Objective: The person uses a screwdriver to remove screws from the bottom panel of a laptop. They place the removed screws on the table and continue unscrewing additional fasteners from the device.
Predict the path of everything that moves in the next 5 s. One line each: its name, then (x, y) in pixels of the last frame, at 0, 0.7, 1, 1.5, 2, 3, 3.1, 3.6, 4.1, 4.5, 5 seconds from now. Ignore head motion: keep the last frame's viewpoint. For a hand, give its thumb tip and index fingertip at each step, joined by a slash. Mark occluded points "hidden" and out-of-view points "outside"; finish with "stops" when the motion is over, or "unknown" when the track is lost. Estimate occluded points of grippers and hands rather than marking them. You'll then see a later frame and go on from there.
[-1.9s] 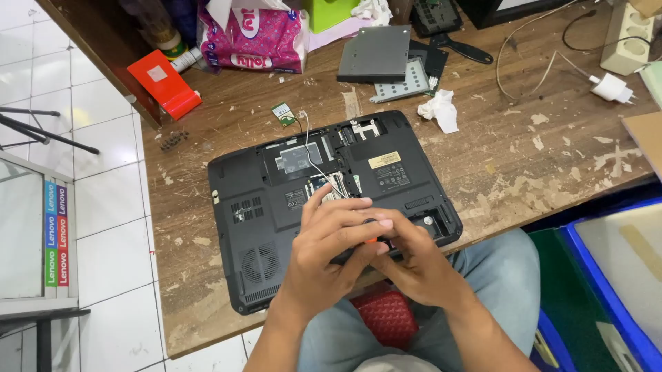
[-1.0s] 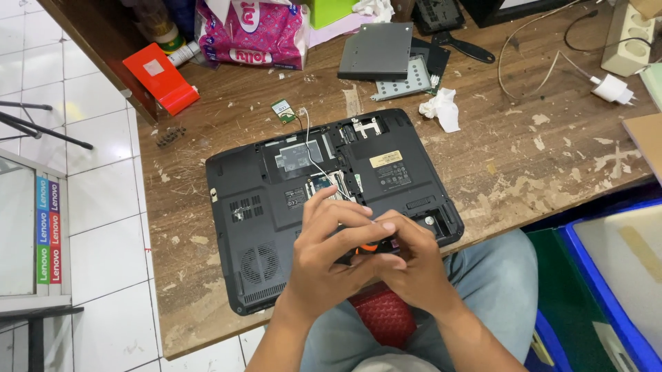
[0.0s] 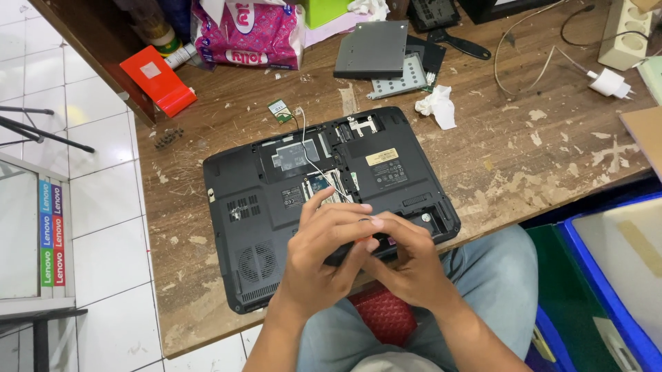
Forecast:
left hand: (370, 236)/(378, 229) (384, 246)/(373, 228) (377, 241)/(373, 230) (372, 241)/(375, 235) (383, 256)/(378, 236) (381, 250)/(375, 240) (378, 249)/(376, 240) (375, 246)/(374, 234) (371, 246)/(374, 232) (370, 247)/(375, 231) (392, 259)/(368, 215)
right hand: (359, 251)/(360, 225) (363, 247)/(359, 229) (361, 246)/(357, 233) (361, 249)/(361, 238) stops

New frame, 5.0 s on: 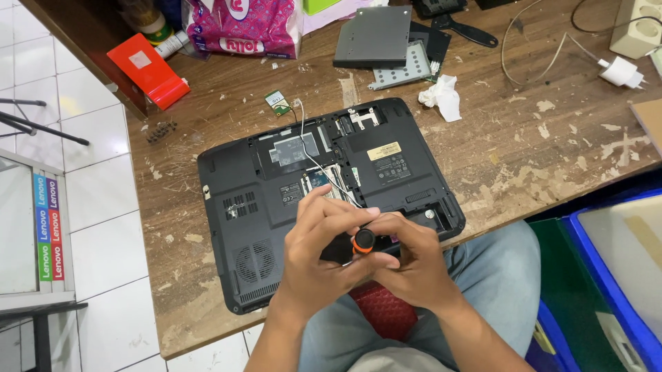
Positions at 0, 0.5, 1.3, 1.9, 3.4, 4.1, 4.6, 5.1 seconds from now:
orange and black screwdriver: (363, 243) (361, 248) (362, 242) (367, 242) (394, 215) (410, 199) stops
left hand: (395, 261)/(371, 216) (400, 267)/(377, 219) (379, 260)/(374, 229) (393, 263)/(372, 231) (324, 237)/(322, 237) (341, 234)/(334, 231) (343, 234)/(338, 235) (341, 235)/(337, 240)
right hand: (361, 255)/(364, 238) (359, 254)/(361, 244) (360, 256)/(353, 246) (362, 255)/(354, 245) (377, 233)/(383, 212) (405, 205)/(409, 191) (402, 206)/(408, 193) (401, 210)/(407, 196)

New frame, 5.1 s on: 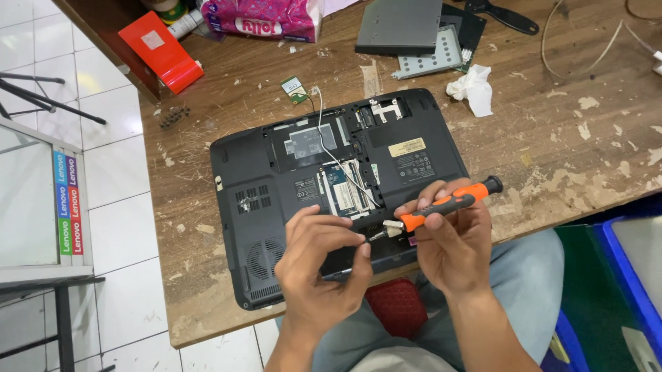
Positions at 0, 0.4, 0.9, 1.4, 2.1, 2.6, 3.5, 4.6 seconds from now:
orange and black screwdriver: (441, 208) (495, 197) (535, 169) (529, 173) (516, 173) (515, 175) (518, 176) (543, 176)
left hand: (364, 241)/(360, 246) (332, 254)/(330, 255) (166, 184)/(168, 186) (166, 131)/(164, 132) (168, 120)/(167, 123) (170, 120)/(167, 117) (174, 120)/(172, 113) (257, 227)/(247, 217)
right hand: (430, 216)/(437, 201) (485, 203)/(499, 188) (543, 163)/(551, 165) (541, 167)/(546, 167) (533, 167)/(525, 164) (534, 167)/(532, 163) (533, 166)/(535, 164) (534, 175)/(542, 170)

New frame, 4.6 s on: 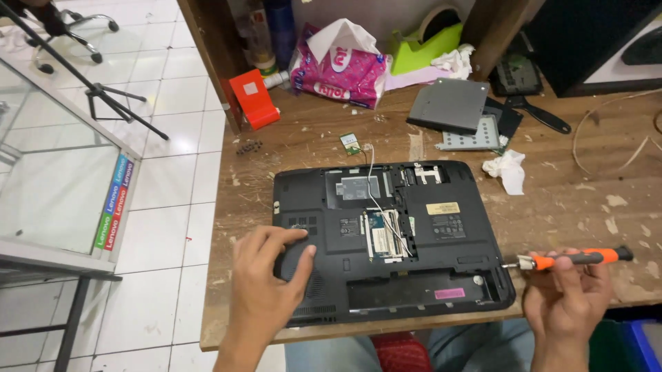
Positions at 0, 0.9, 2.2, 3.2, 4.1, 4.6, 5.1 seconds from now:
orange and black screwdriver: (569, 259) (450, 281) hidden hidden hidden (401, 290) (404, 290)
left hand: (311, 249)/(305, 239) (349, 263)/(347, 266) (415, 311)/(434, 301) (417, 310)/(416, 286) (422, 302)/(427, 286) (414, 288)/(420, 294) (417, 303)/(414, 297)
right hand: (560, 257)/(568, 254) (426, 293)/(439, 275) (403, 304)/(406, 300) (394, 304)/(385, 287) (404, 297)/(389, 286) (393, 293)/(401, 289) (392, 304)/(394, 285)

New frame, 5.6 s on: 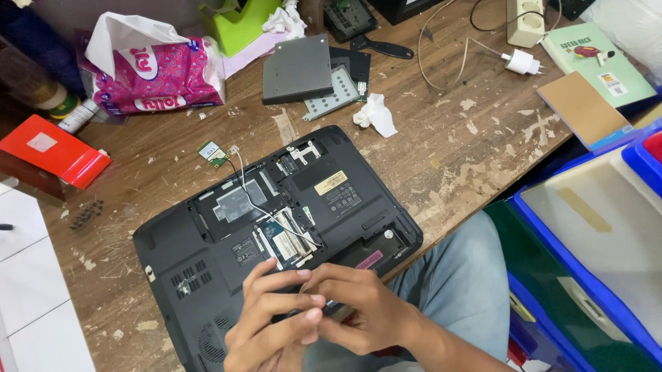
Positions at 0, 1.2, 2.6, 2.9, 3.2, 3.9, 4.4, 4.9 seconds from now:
orange and black screwdriver: (313, 308) (305, 313) (305, 307) (309, 300) (305, 301) (302, 300) (300, 299) (310, 300)
left hand: (313, 319)/(319, 313) (308, 336)/(309, 305) (287, 324)/(311, 283) (290, 327)/(316, 275) (284, 365)/(313, 280) outside/(317, 311) outside/(317, 301) outside/(326, 306)
right hand: (309, 316)/(306, 313) (307, 316)/(299, 305) (296, 329)/(296, 295) (292, 306)/(309, 290) (300, 309)/(294, 298) (303, 315)/(310, 318) (308, 307)/(294, 306) (310, 312)/(306, 303)

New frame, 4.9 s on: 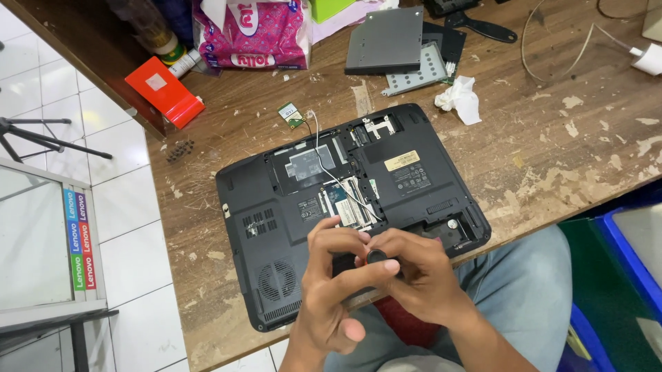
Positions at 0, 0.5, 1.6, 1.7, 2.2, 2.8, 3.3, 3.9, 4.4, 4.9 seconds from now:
orange and black screwdriver: (376, 258) (370, 264) (366, 262) (365, 267) (366, 254) (365, 254) (366, 257) (361, 255) (357, 266) (359, 252)
left hand: (349, 330)/(392, 266) (340, 316)/(388, 268) (329, 313)/(376, 254) (331, 314)/(376, 257) (332, 308)/(375, 254) (331, 305)/(374, 260) (332, 303)/(376, 266) (328, 309)/(376, 264) (347, 313)/(381, 255) (346, 311)/(380, 247)
right hand: (371, 271)/(367, 264) (360, 275)/(373, 266) (367, 271)/(363, 268) (372, 273)/(369, 241) (364, 271)/(364, 273) (361, 268)/(361, 266) (357, 274)/(369, 261) (350, 278)/(364, 265) (352, 281)/(365, 259) (363, 264)/(363, 269)

